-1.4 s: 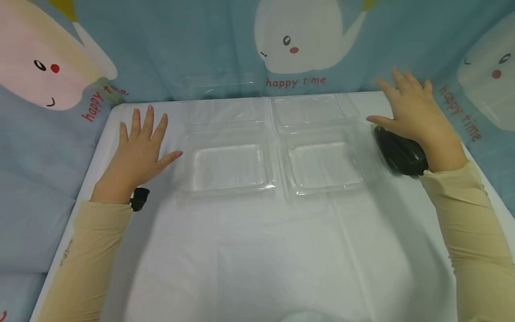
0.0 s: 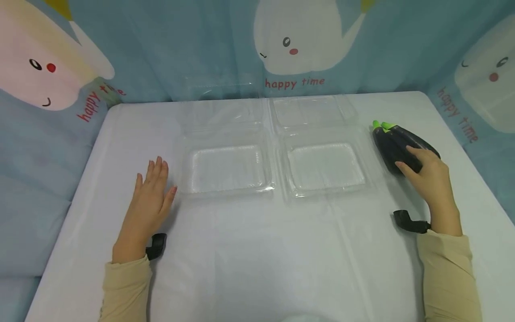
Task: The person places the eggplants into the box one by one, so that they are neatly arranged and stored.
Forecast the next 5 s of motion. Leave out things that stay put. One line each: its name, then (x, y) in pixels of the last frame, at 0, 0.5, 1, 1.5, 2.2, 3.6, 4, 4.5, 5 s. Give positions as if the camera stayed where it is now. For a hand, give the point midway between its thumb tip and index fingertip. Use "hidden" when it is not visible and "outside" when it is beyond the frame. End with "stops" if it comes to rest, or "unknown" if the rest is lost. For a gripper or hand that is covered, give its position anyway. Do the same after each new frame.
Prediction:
dark purple eggplant with green stem: (389, 149) (390, 149) (391, 149) (390, 149) (393, 146) (399, 137) (399, 134) (398, 131) (388, 123)
right hand: (403, 153) (401, 156) (396, 161) (395, 160) (398, 158) (406, 150) (408, 149) (407, 145) (398, 141)

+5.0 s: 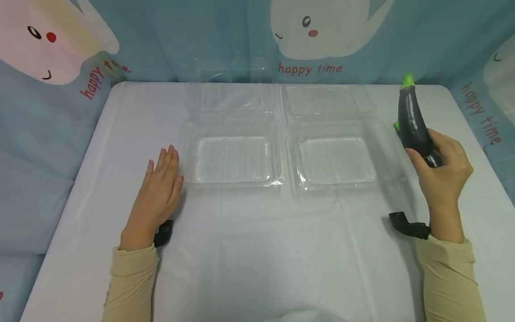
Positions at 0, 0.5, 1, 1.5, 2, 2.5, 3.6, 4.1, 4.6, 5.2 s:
dark purple eggplant with green stem: (413, 119) (392, 110) (373, 109) (351, 106) (326, 106) (302, 110) (245, 146) (231, 160) (232, 166) (234, 172)
right hand: (419, 139) (398, 131) (381, 130) (360, 127) (336, 129) (313, 132) (260, 160) (245, 168) (245, 170) (245, 173)

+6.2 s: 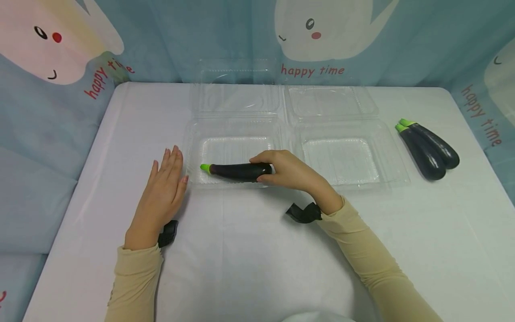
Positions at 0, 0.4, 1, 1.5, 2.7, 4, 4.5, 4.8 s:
dark purple eggplant with green stem: (237, 172) (244, 164) (247, 159) stops
right hand: (249, 172) (249, 171) (256, 166) (274, 160) (331, 149) (392, 138) (420, 138) (434, 140)

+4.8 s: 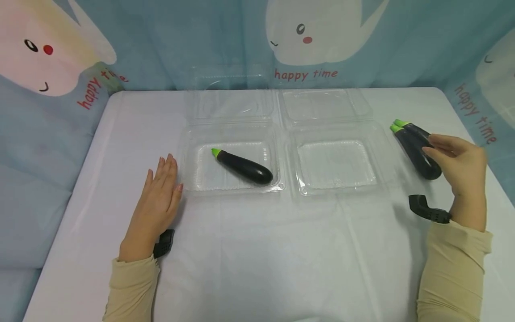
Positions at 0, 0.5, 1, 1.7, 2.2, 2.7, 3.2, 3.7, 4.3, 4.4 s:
dark purple eggplant with green stem: (415, 153) (415, 153) (415, 153) (418, 154) (415, 152) (412, 152) (414, 151) (417, 144) (421, 135) (422, 133)
right hand: (429, 140) (434, 145) (442, 152) (435, 155) (430, 158) (426, 160) (429, 160) (430, 154) (432, 148) (432, 147)

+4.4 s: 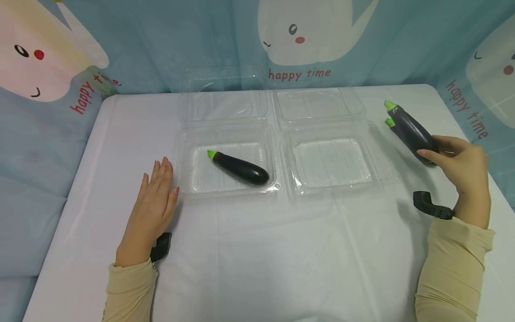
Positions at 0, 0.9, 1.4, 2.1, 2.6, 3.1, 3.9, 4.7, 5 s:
dark purple eggplant with green stem: (412, 131) (406, 122) (399, 121) (387, 121) (379, 121) (372, 123) (336, 127) (310, 130) (301, 129)
right hand: (425, 143) (422, 135) (417, 134) (403, 134) (396, 136) (389, 136) (354, 140) (329, 141) (320, 139)

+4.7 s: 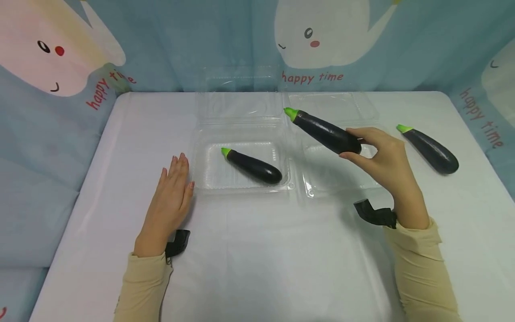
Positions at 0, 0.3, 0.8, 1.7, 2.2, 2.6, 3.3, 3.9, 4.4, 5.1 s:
dark purple eggplant with green stem: (324, 132) (315, 131) (298, 134) (264, 144) (252, 146) (251, 147) (250, 149) stops
right hand: (343, 144) (334, 142) (315, 143) (281, 152) (267, 154) (263, 154) (264, 150) (278, 147) (305, 125) (292, 103)

